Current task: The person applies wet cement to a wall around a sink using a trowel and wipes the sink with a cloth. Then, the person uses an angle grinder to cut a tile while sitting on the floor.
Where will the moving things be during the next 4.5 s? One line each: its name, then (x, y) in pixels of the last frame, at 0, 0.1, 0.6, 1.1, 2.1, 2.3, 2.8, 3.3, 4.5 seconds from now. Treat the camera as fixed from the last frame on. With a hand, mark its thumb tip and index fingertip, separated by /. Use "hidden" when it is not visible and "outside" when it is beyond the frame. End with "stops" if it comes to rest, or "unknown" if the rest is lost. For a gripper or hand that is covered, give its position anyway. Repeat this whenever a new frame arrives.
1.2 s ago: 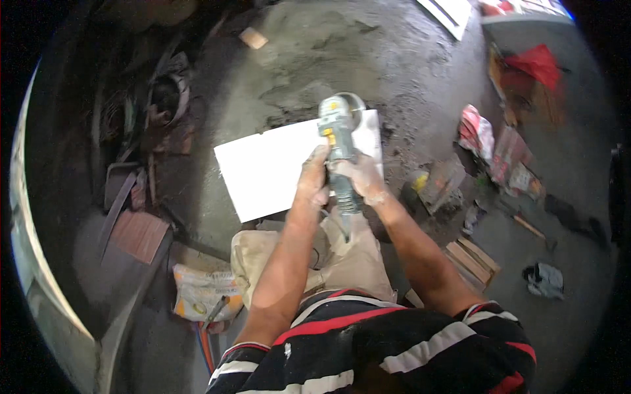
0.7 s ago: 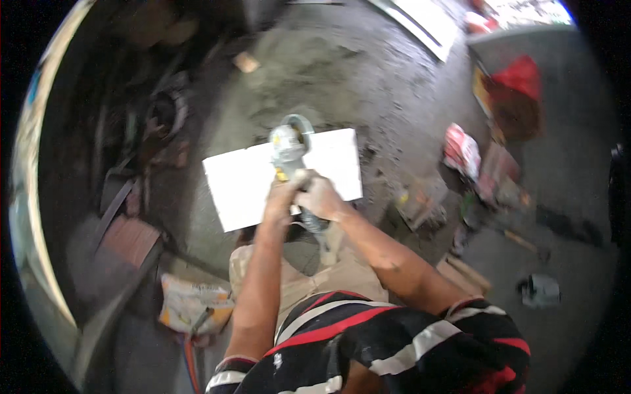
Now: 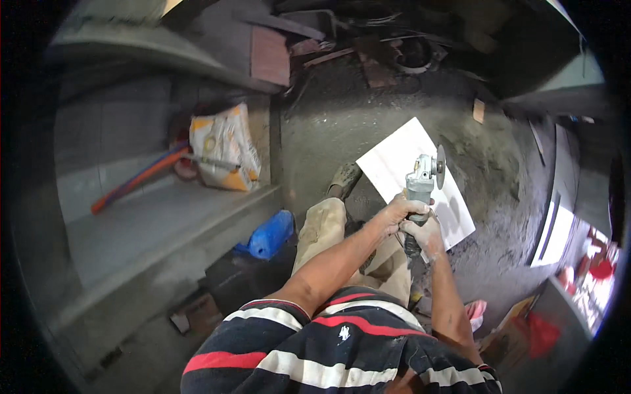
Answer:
grey angle grinder: (419, 193) (423, 198) (358, 170) (295, 162) (332, 167) (322, 164) (227, 163) (213, 152) (214, 156)
left hand: (425, 208)/(429, 196) (430, 211)/(434, 196) (376, 176)/(368, 172) (305, 165)/(307, 162) (346, 170)/(333, 162) (336, 164)/(321, 160) (235, 159)/(231, 159) (217, 143)/(215, 152) (221, 148)/(219, 154)
right hand: (406, 225)/(408, 216) (413, 229)/(413, 219) (364, 195)/(371, 185) (313, 191)/(319, 160) (460, 265)/(467, 258) (454, 269)/(458, 260) (455, 252)/(458, 246) (425, 256)/(431, 252) (395, 222)/(401, 221)

